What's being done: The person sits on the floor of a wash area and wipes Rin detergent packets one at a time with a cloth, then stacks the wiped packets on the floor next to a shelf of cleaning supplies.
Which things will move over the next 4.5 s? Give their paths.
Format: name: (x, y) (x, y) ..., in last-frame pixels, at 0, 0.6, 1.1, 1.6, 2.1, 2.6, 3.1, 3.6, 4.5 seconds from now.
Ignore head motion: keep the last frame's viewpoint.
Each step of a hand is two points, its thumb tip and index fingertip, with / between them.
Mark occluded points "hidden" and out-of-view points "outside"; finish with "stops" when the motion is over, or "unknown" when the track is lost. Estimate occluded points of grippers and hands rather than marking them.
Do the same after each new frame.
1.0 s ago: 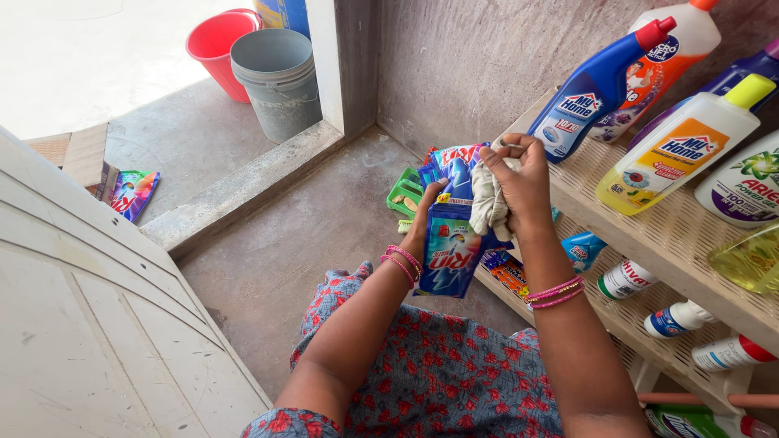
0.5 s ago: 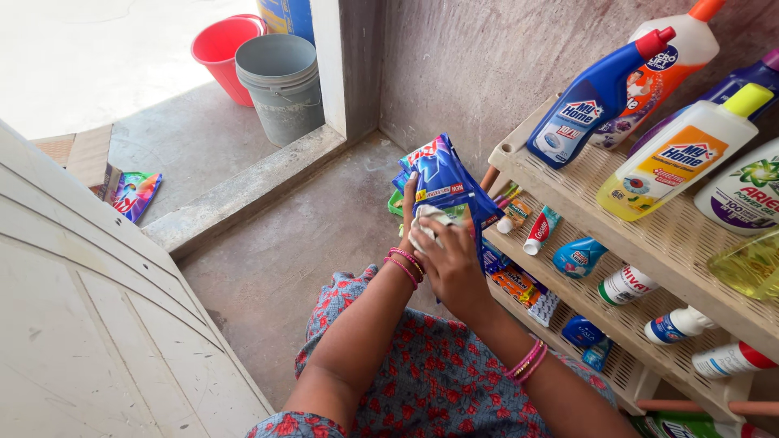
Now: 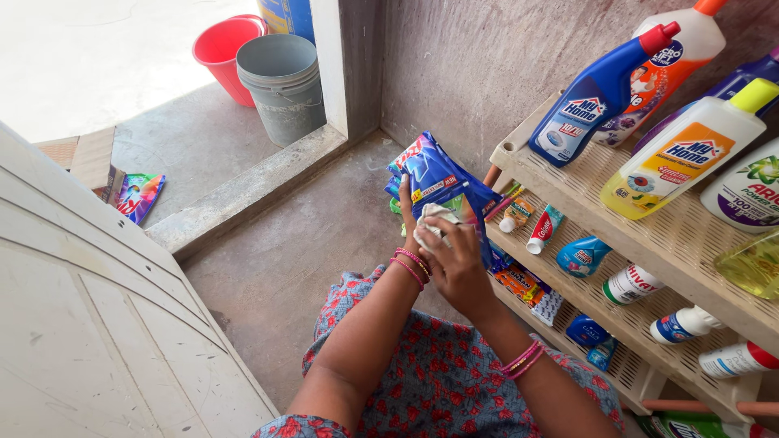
bunch of blue Rin detergent packets: (443, 190) (427, 185) (423, 180) (457, 218) (469, 236) (445, 199) (452, 193) (442, 197) (446, 201)
off-white wiping cloth: (433, 220) (486, 211) (488, 222) (531, 201) (513, 208) (509, 223) (504, 216) (518, 248) (478, 208)
left hand: (403, 178)/(436, 173) (384, 186)/(422, 163) (378, 171)/(418, 162) (427, 175)/(458, 192) (459, 203)/(470, 217) (418, 181)/(447, 179) (411, 183)/(452, 176) (391, 173)/(425, 167) (411, 170)/(431, 160)
right hand: (424, 249)/(419, 226) (483, 203)/(489, 187) (494, 204)/(497, 195) (540, 190)/(551, 167) (502, 201)/(504, 172) (496, 213)/(515, 187) (501, 208)/(513, 191) (513, 225)/(510, 216) (473, 207)/(477, 176)

